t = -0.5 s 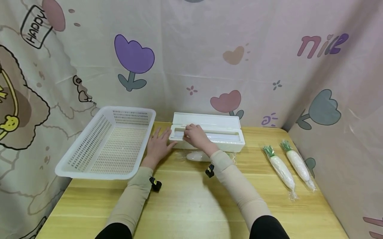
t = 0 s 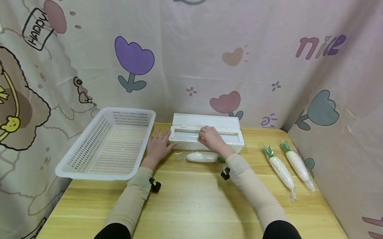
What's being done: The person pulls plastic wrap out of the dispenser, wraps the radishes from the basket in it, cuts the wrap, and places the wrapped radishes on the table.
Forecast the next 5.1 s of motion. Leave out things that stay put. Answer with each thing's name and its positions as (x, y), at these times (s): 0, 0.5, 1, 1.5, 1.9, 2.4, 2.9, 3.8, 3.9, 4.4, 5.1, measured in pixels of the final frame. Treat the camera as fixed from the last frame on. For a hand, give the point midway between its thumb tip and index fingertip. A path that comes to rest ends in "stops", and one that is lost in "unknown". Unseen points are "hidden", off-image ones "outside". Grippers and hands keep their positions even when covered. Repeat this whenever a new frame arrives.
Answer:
left hand: (169, 137) (169, 137) (169, 137) (169, 137) (170, 137) (174, 139) (178, 141) (176, 150) (176, 151) (175, 158) (173, 159)
right hand: (195, 140) (214, 141) (229, 143) (238, 144) (240, 144) (233, 145) (229, 144) (231, 150) (231, 151) (231, 157) (234, 166)

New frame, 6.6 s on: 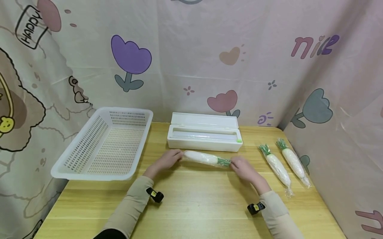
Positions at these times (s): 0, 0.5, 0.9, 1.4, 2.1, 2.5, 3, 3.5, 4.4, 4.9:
white radish in plastic wrap: (205, 159) (208, 157) (211, 161) (203, 163) (211, 165) (231, 169) (250, 175) (250, 170) (248, 173) (254, 175)
left hand: (178, 158) (179, 160) (183, 164) (175, 157) (184, 159) (204, 161) (224, 180) (236, 191) (243, 191) (249, 191)
right hand: (228, 167) (232, 164) (237, 165) (225, 179) (236, 180) (258, 185) (278, 176) (266, 154) (251, 145) (251, 155)

